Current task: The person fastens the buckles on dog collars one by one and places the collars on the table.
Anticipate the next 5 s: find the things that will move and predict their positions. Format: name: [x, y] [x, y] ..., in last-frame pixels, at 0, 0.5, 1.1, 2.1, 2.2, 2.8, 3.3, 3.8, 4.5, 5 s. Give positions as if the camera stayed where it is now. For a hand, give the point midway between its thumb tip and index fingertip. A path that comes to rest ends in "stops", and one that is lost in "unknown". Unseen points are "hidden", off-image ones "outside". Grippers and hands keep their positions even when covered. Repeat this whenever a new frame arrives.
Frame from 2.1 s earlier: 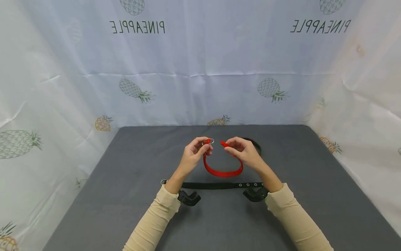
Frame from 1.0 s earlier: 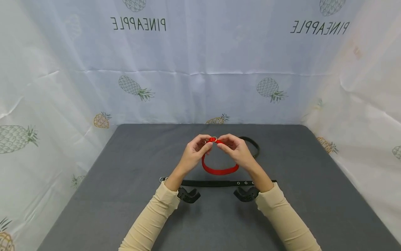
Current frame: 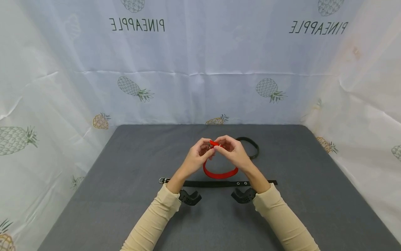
left hand: [215, 150] [215, 148] [212, 147] [211, 146] [211, 146] [211, 147] [211, 148] [211, 147] [207, 144] [204, 142]

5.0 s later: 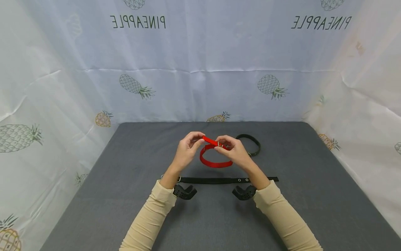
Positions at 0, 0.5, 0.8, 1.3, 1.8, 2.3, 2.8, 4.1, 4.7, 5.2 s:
left hand: [205, 140] [199, 136] [198, 136] [201, 139] [211, 145] [213, 148] stops
right hand: [215, 147] [218, 147] [218, 147] [218, 145] [216, 145] [216, 145] [216, 144] [214, 147] [224, 143] [218, 141]

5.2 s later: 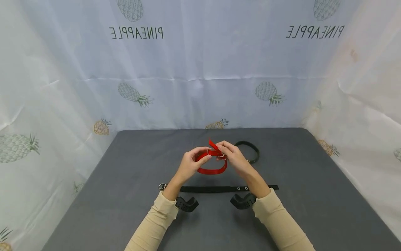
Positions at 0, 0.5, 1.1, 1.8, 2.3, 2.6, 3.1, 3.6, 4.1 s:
left hand: [211, 154] [209, 158] [212, 156] [211, 154] [211, 154] [209, 151] [204, 149] [203, 150] [200, 149]
right hand: [216, 148] [216, 156] [217, 157] [218, 155] [216, 155] [219, 152] [221, 154] stops

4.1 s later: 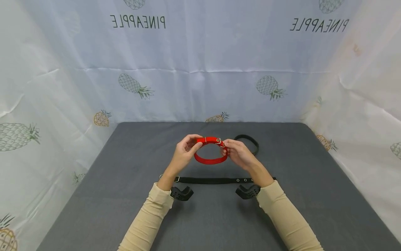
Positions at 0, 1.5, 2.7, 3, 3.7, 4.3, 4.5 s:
red dog collar: [211, 151] [207, 134] [207, 140] stops
left hand: [202, 142] [182, 159] stops
right hand: [224, 146] [214, 137] [210, 145] [209, 146] [207, 150] [209, 148] [213, 147]

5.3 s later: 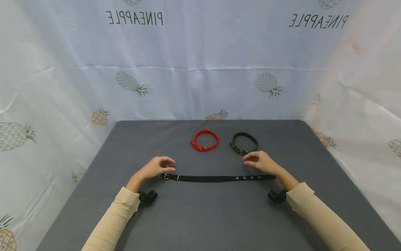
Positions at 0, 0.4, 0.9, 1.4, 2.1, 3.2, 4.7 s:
black dog collar: [216, 178] [217, 179] [217, 179] [217, 169] [218, 156] [219, 158] [213, 156]
left hand: [173, 169] [174, 181] [174, 182] [173, 172] [170, 161] [170, 149] [190, 135]
right hand: [245, 163] [256, 178] [259, 180] [262, 170] [268, 160] [266, 145] [231, 138]

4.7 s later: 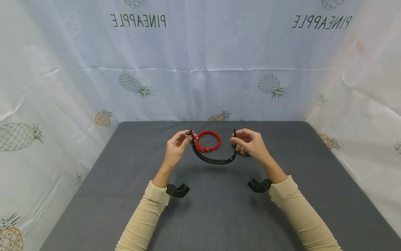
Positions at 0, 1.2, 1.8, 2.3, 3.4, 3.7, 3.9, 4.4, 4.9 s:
left hand: [192, 136] [205, 146] [208, 151] [209, 152] [211, 155] [212, 155] [213, 155] [211, 150] [211, 148]
right hand: [233, 139] [218, 148] [218, 150] [218, 152] [215, 154] [214, 154] [214, 152] [215, 150] [214, 148]

